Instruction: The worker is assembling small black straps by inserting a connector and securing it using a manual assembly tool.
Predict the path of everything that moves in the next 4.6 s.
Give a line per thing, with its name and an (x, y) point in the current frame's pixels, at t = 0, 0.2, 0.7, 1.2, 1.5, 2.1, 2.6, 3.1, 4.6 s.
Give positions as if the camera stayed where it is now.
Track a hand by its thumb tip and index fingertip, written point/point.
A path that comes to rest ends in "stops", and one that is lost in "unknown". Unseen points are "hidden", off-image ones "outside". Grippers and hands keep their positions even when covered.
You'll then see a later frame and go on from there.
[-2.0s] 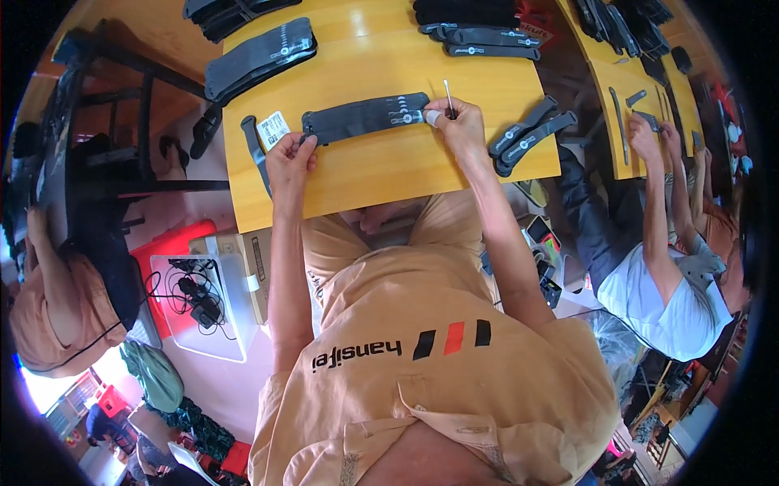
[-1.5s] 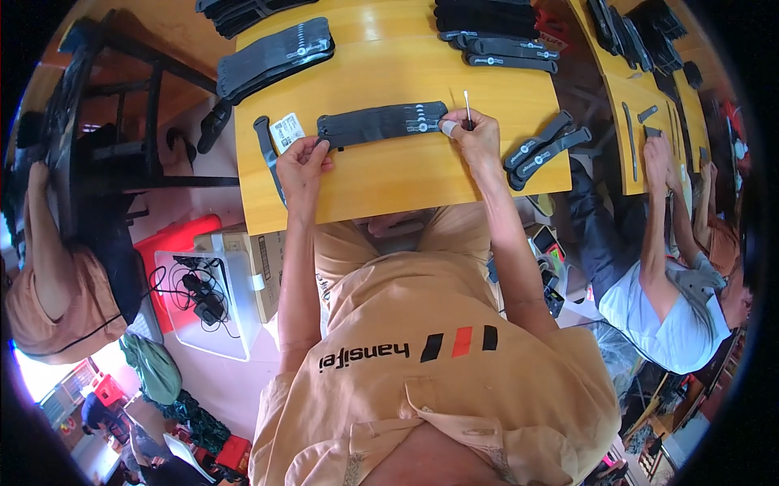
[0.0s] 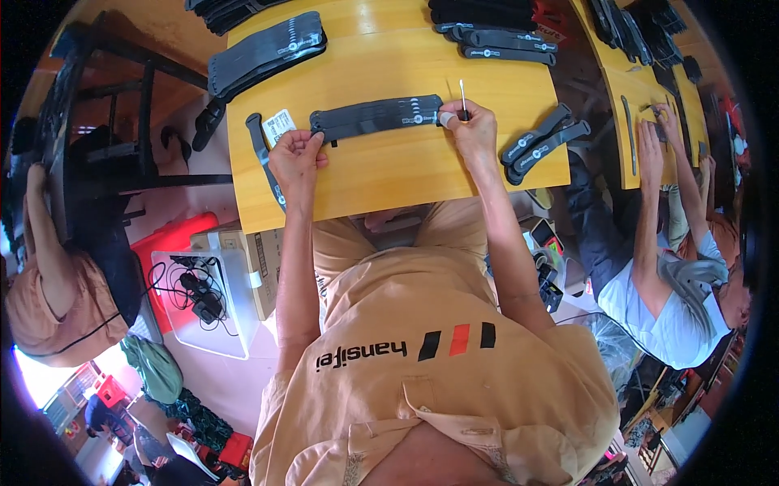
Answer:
small screwdriver with orange handle: (464, 113) (464, 114) (462, 113) (460, 113) (460, 112) (457, 111) (457, 110) (469, 108) (410, 68)
left hand: (319, 133)/(315, 136) (320, 132)/(315, 137) (319, 132)/(314, 136) (317, 132)/(312, 137) (318, 131)/(314, 136) (317, 132)/(309, 138) (314, 132)/(297, 130) (345, 130)/(326, 110) (362, 142)/(331, 104)
right hand: (444, 115)/(443, 111) (443, 116)/(442, 112) (443, 116)/(442, 111) (442, 115)/(441, 112) (443, 114)/(444, 112) (440, 112)/(442, 109) (438, 110)/(443, 109) (451, 107)/(448, 106) (424, 80)/(423, 74)

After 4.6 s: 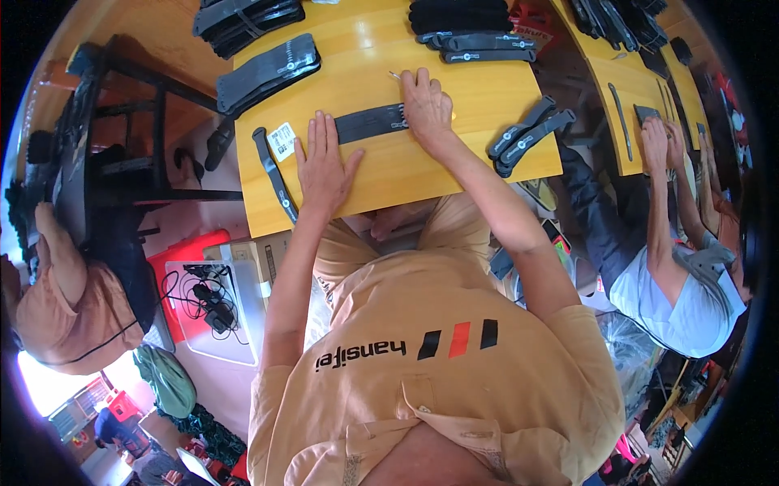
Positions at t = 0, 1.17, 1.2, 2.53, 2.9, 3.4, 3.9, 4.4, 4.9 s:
small screwdriver with orange handle: (399, 79) (411, 77) (410, 77) (420, 75) (431, 70) (417, 113) (396, 178) (401, 206) (403, 210)
stuck-together stack of black straps: (273, 175) (273, 175) (273, 175) (273, 175) (273, 174) (303, 189) (295, 174) (284, 175) (278, 184)
left hand: (359, 149)/(328, 116) (326, 367)/(333, 363) (327, 367)/(334, 363) (279, 271)/(283, 270) (291, 179)/(270, 186) (328, 188)/(326, 187) (324, 175)/(333, 165) (331, 171)/(335, 159) (353, 181)/(340, 160)
right hand: (413, 89)/(412, 83) (413, 85)/(416, 75) (413, 85)/(416, 75) (421, 81)/(423, 77) (434, 80)/(429, 72) (349, 205)/(350, 197) (404, 190)/(379, 174) (411, 210)/(382, 174) (405, 213)/(382, 172)

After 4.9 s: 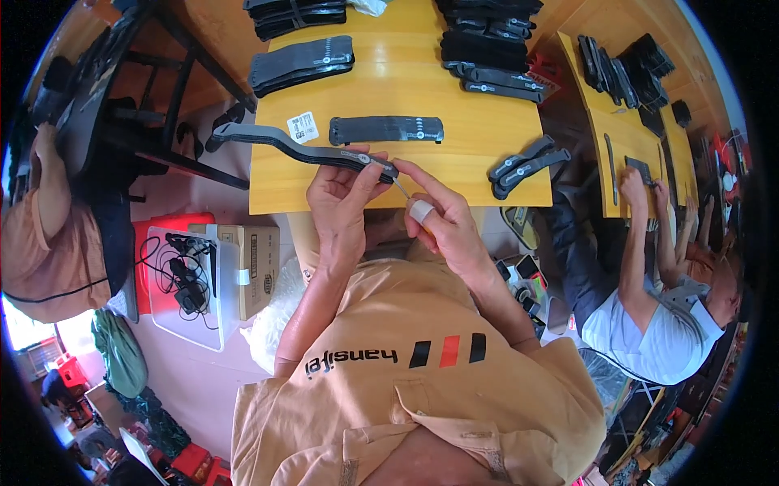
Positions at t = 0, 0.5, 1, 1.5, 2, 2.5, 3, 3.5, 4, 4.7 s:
small screwdriver with orange handle: (413, 203) (416, 211) (409, 218) (403, 225) (397, 197) (397, 196) (401, 202) (419, 223) (425, 196) hidden
stuck-together stack of black straps: (304, 153) (300, 161) (305, 208) (338, 245) (298, 146) (311, 138) (320, 140) (349, 131) (370, 141) (406, 165)
left hand: (374, 166)/(365, 146) (380, 169)/(365, 150) (382, 175)/(372, 157) (381, 180)/(374, 161) (352, 159)/(355, 148) (363, 164)/(361, 153) (376, 179)/(370, 186) (379, 188)/(375, 203) (382, 183)/(378, 204) (406, 225)/(401, 244)
right hand: (415, 205)/(400, 166) (413, 206)/(398, 166) (407, 198)/(391, 163) (402, 199)/(385, 162) (399, 199)/(388, 156) (399, 200)/(384, 167) (402, 201)/(384, 172) (413, 209)/(388, 186) (408, 197)/(403, 192) (420, 235)/(425, 247)

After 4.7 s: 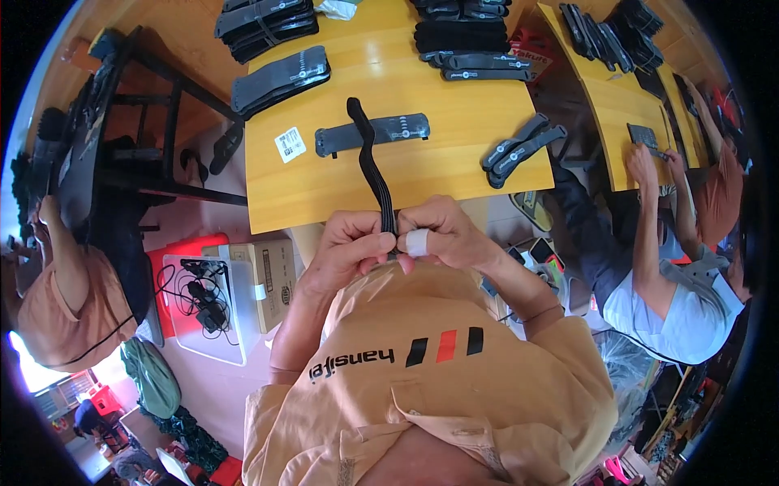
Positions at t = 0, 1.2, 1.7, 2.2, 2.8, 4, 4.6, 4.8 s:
small screwdriver with orange handle: hidden (426, 209) (483, 181) (528, 159) (622, 98) (453, 190) (458, 148) (452, 141)
stuck-together stack of black straps: (372, 176) (380, 176) (391, 176) (345, 248) (251, 216) (268, 179) stops
single black strap with white logo: hidden (408, 210) (413, 210) (465, 176) (560, 68) (365, 202) (373, 157) (376, 147)
left hand: (389, 233)/(388, 251) (383, 196)/(378, 226) (395, 200)/(397, 227) (320, 254)/(310, 283) (235, 264)/(247, 287) (356, 187)/(377, 189) (318, 167)/(322, 163) (319, 155)/(321, 152)
right hand: (404, 241)/(412, 252) (416, 190)/(422, 214) (397, 214)/(403, 222) (528, 133)/(521, 148) (629, 57)/(623, 76) (425, 192)/(422, 178) (434, 148)/(433, 147) (431, 139)/(428, 138)

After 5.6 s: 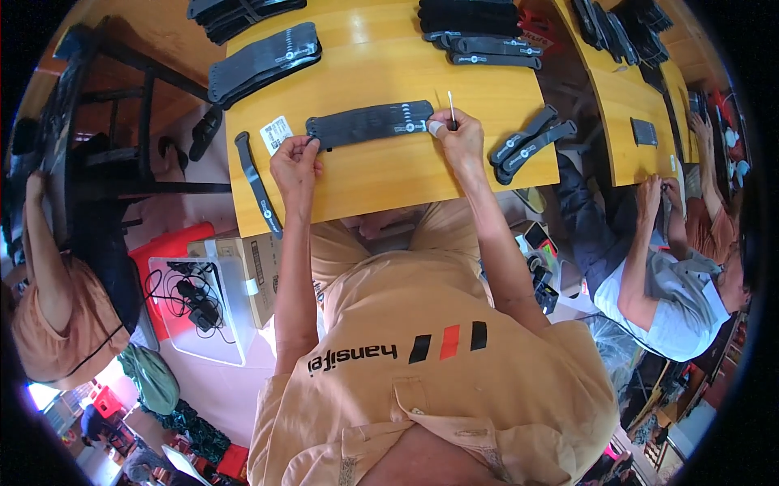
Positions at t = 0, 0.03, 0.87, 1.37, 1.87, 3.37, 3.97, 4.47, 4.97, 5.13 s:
small screwdriver with orange handle: (453, 123) (453, 123) (450, 123) (450, 122) (450, 122) (446, 116) (447, 108) (368, 78) (418, 73) (424, 78)
right hand: (432, 124)/(433, 121) (432, 124)/(433, 121) (430, 124)/(433, 122) (430, 124)/(433, 123) (433, 124)/(435, 122) (430, 122)/(434, 122) (441, 110)/(441, 110) (380, 93)/(382, 84) (428, 88)/(427, 83) (437, 93)/(437, 88)

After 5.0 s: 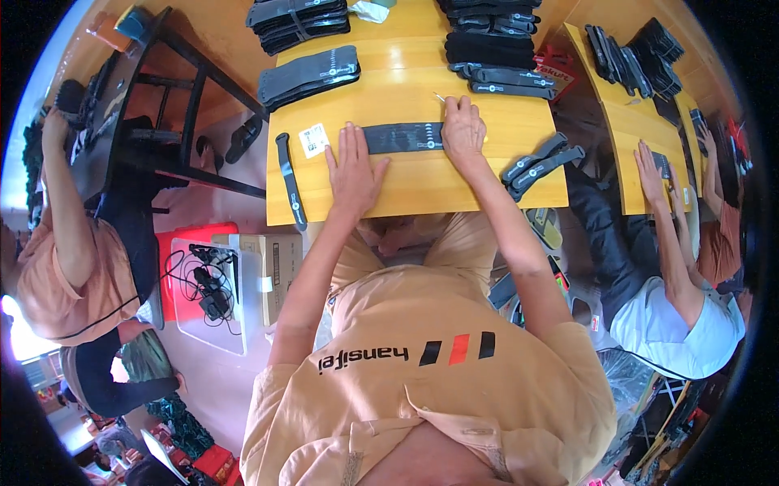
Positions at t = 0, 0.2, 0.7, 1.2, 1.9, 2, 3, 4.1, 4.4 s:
small screwdriver with orange handle: (443, 100) (448, 103) (417, 205) (406, 241) (405, 215) (406, 215) (416, 229) (416, 237) (414, 239)
stuck-together stack of black straps: (290, 181) (290, 181) (281, 195) (345, 181) (329, 170) (321, 168) hidden hidden (309, 183)
left hand: (385, 159)/(356, 129) (342, 161)/(308, 140) (302, 201)/(291, 197) (368, 195)/(367, 191) (361, 177)/(364, 170) (363, 179)/(362, 168) unknown
right hand: (451, 113)/(450, 109) (458, 117)/(458, 112) (424, 208)/(421, 195) (386, 219)/(386, 208) (414, 220)/(395, 184) (414, 220)/(395, 181) (407, 219)/(397, 175) (408, 219)/(394, 182) (405, 224)/(394, 182)

